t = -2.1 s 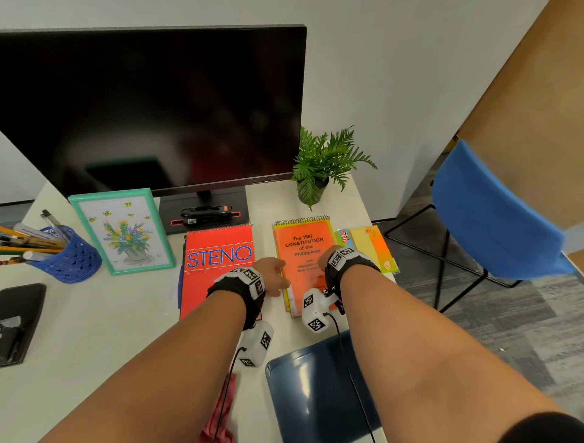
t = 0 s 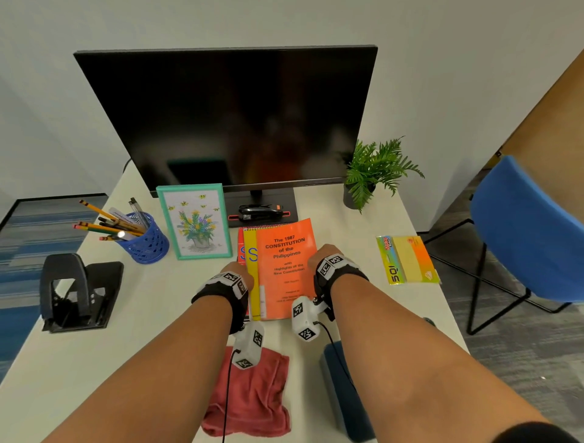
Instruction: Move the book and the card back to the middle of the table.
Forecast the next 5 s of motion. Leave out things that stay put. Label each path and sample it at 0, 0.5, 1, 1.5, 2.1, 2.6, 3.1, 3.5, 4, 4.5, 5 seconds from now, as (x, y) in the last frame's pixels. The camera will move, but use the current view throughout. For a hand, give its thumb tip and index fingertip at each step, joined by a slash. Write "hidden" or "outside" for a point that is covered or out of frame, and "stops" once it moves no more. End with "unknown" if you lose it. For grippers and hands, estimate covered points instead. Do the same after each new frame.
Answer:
yellow and orange card pack: (408, 259) (408, 259) (408, 259) (408, 259) (408, 259) (408, 259) (408, 259) (405, 258) (342, 257) (336, 258) (324, 252)

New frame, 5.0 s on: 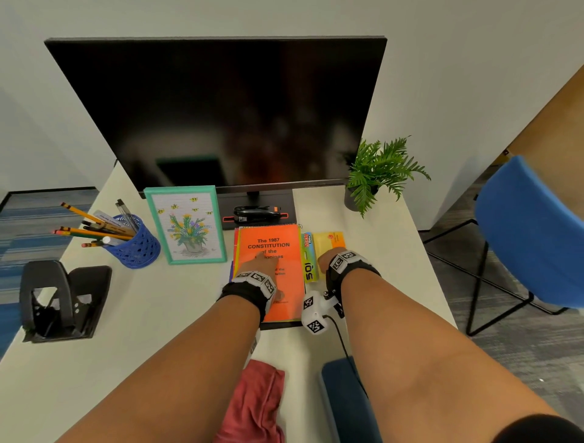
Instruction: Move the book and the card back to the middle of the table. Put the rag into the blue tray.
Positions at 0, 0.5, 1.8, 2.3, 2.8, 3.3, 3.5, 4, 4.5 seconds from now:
yellow and orange card pack: (323, 256) (314, 250) (266, 265) stops
left hand: (283, 294)/(275, 260) (284, 295)/(275, 261) (243, 293)/(242, 266) (253, 291)/(244, 263) (239, 295)/(242, 263) (234, 293)/(238, 263) (234, 297)/(238, 268) (238, 322)/(236, 295) (241, 377)/(237, 346)
right hand: (334, 285)/(336, 269) (332, 272)/(329, 271) (288, 282)/(290, 252) (288, 289)/(291, 249) (289, 283)/(304, 259) (285, 286)/(301, 268) (286, 292)/(299, 279) (297, 308)/(304, 291) (330, 364)/(333, 377)

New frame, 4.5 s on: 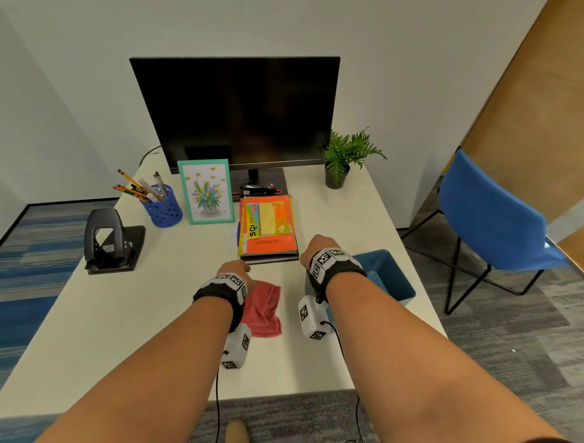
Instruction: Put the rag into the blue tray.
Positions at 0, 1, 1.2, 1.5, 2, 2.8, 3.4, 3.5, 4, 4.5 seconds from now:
red rag: (260, 309) (247, 307) (241, 306) (232, 307) (228, 297) (245, 248) (297, 273) (296, 278) (293, 290) (293, 290)
blue plastic tray: (362, 283) (362, 283) (362, 283) (362, 283) (362, 283) (362, 283) (362, 283) (362, 283) (306, 289) (295, 286)
left hand: (249, 279)/(246, 265) (224, 298)/(225, 293) (220, 290)/(221, 288) (210, 287)/(209, 278) (203, 262)/(226, 252) (215, 208)/(238, 200) (272, 268)/(289, 259) (268, 273)/(282, 260) (258, 279)/(263, 268) (250, 274)/(253, 257)
right hand: (311, 258)/(313, 261) (280, 271)/(279, 273) (274, 271)/(273, 273) (263, 272)/(261, 274) (248, 263)/(252, 259) (269, 225)/(268, 220) (314, 258)/(314, 259) (316, 261)/(318, 265) (333, 265)/(334, 261) (321, 266)/(329, 259)

